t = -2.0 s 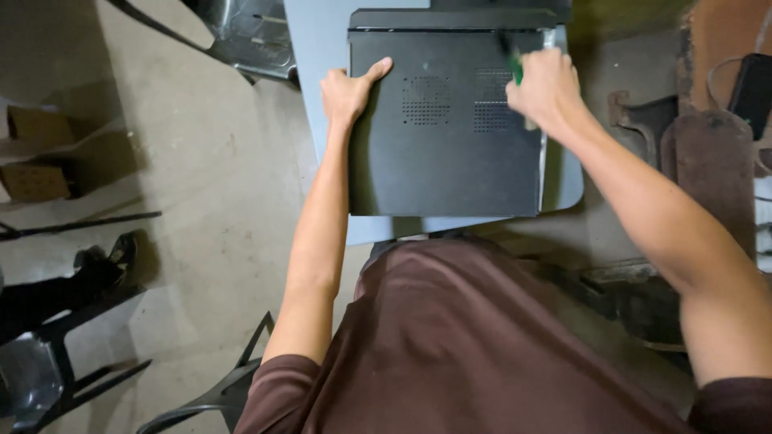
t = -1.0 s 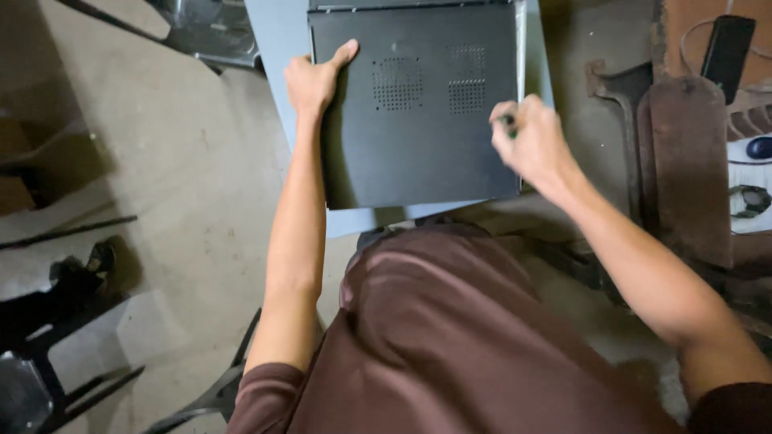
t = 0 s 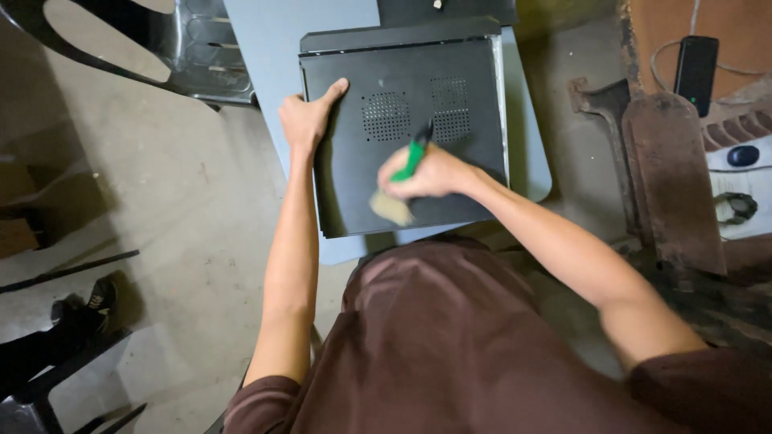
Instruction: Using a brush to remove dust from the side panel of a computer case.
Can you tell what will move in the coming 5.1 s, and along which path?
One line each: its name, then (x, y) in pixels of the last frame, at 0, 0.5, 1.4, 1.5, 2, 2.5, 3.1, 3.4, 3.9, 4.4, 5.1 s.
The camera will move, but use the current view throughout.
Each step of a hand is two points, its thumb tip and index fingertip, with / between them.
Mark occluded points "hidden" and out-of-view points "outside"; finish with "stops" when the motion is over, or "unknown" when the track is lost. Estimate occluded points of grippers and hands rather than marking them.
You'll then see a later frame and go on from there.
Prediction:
green-handled paintbrush: (407, 172) (356, 75) (352, 56) (344, 81) (357, 193) (341, 115) (380, 75) (462, 48) (431, 78) (367, 130) (507, 70)
left hand: (343, 81)/(316, 112) (292, 78)/(295, 57) (297, 77)/(300, 52) (297, 74)/(299, 52) (308, 82)/(301, 52) (307, 81)/(301, 54) (311, 84)/(302, 62) stops
right hand: (390, 183)/(385, 183) (328, 78)/(326, 79) (324, 74)/(328, 81) (323, 76)/(326, 81) (337, 184)/(342, 190) (319, 116)/(322, 123) (373, 84)/(358, 69) (445, 63)/(442, 50) (426, 91)/(412, 69) (368, 132)/(356, 118) (491, 104)/(485, 99)

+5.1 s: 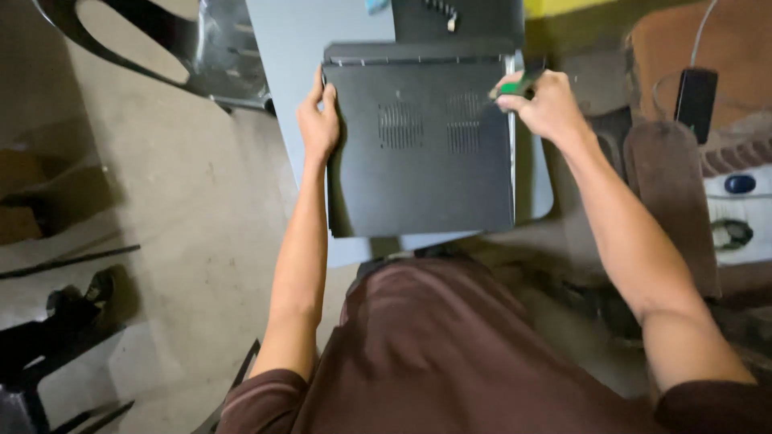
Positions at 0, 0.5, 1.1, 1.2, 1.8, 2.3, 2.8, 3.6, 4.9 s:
green-handled paintbrush: (514, 88) (517, 167) (533, 118) (524, 115) (464, 77) (455, 124) (459, 151) (364, 242) (339, 101)
black vented computer side panel: (419, 148) (418, 143) (409, 161) (403, 166) stops
left hand: (330, 89)/(322, 69) (331, 88)/(321, 67) (311, 119)/(304, 111) (302, 135)/(293, 128) (300, 126)/(291, 111) (301, 125)/(292, 111) (301, 124)/(293, 108) (300, 125)/(291, 109) (296, 119)/(288, 99)
right hand: (498, 119)/(492, 114) (504, 176)/(500, 165) (515, 117)/(512, 129) (503, 114)/(504, 125) (458, 84)/(464, 84) (449, 113)/(461, 117) (463, 161)/(468, 164) (356, 243)/(358, 247) (323, 97)/(328, 111)

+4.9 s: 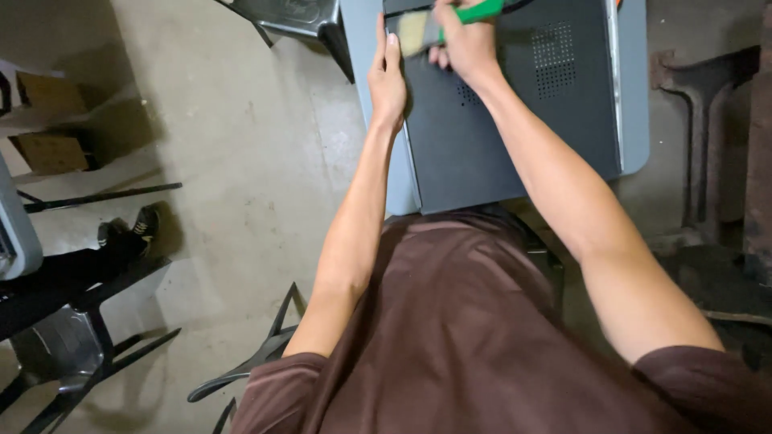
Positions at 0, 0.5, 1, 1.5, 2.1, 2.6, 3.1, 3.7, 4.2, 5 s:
green-handled paintbrush: (454, 18) (437, 37) (460, 26) (473, 52) (446, 19) (464, 102) (446, 84) outside outside (562, 45)
black vented computer side panel: (507, 99) (502, 94) (503, 97) (525, 89) (533, 92) (528, 94) (521, 94) (519, 92) (520, 85) (531, 84)
left hand: (392, 41)/(380, 18) (388, 37)/(380, 15) (393, 34)/(383, 12) (400, 33)/(389, 11) (399, 30)/(389, 7) (392, 30)/(390, 10) (394, 27)/(386, 9) (403, 37)/(384, 14) (403, 34)/(386, 11) (561, 71)/(555, 38)
right hand: (435, 11)/(437, 30) (418, 15)/(424, 26) (431, 21)/(439, 27) (442, 53)/(451, 65) (426, 18)/(435, 30) (449, 77)/(459, 97) (421, 78)/(429, 89) outside (600, 5)/outside (566, 62)/(563, 42)

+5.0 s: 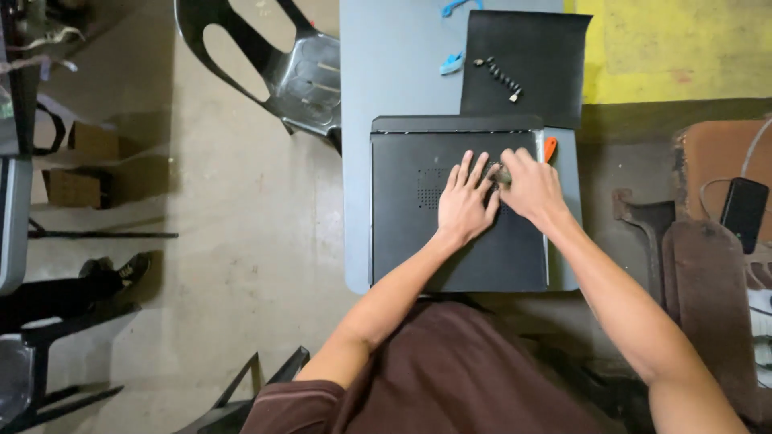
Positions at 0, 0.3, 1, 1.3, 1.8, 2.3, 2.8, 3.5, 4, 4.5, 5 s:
green-handled paintbrush: (501, 176) (497, 195) (501, 243) (505, 254) (508, 242) (497, 143) (475, 156) (419, 146) (475, 160) (517, 149) (548, 126)
left hand: (497, 195)/(495, 170) (493, 198)/(494, 167) (499, 190)/(499, 163) (501, 188)/(500, 161) (498, 188)/(498, 161) (496, 190)/(494, 163) (491, 193)/(446, 150) stops
right hand: (503, 189)/(501, 174) (503, 198)/(498, 181) (509, 240)/(504, 223) (512, 254)/(509, 244) (510, 245)/(513, 245) (507, 138)/(502, 137) (469, 154)/(461, 140) (408, 151)/(397, 141) (464, 146)/(461, 147) (507, 138)/(504, 138) (537, 118)/(533, 151)

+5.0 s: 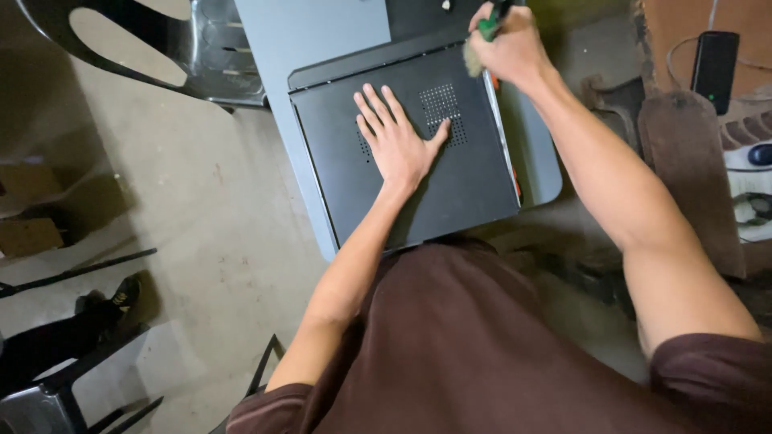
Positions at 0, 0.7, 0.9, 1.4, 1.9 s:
green-handled paintbrush: (486, 30) (463, 74) (462, 83) (488, 114) (563, 81)
left hand: (451, 122)/(384, 88) (451, 122)/(385, 87) (450, 120)/(384, 87) (451, 123)/(387, 86) (366, 123)/(326, 94)
right hand: (472, 24)/(476, 66) (465, 75)/(472, 78) (463, 82)/(473, 86) (474, 118)/(481, 122) (521, 88)/(519, 86)

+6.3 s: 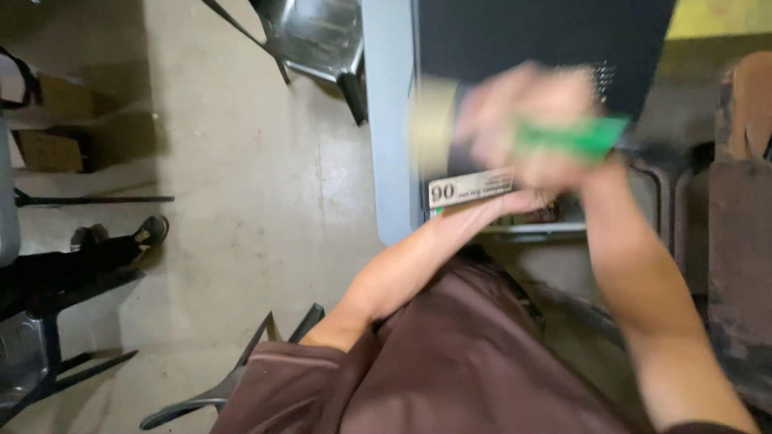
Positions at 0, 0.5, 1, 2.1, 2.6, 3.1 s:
green-handled paintbrush: (531, 133) (588, 100) (627, 67) outside (728, 6) (749, 70)
black vented computer side panel: (531, 60) (516, 66) (518, 83) (650, 67) (609, 84) (661, 109)
left hand: (533, 158)/(540, 148) (540, 189)/(542, 183) (558, 193)/(549, 193) (557, 58)/(542, 35) (594, 73)/(583, 64) (600, 95)/(590, 81)
right hand: (502, 166)/(493, 158) outside (586, 70)/(581, 63) outside outside outside/(741, 30)

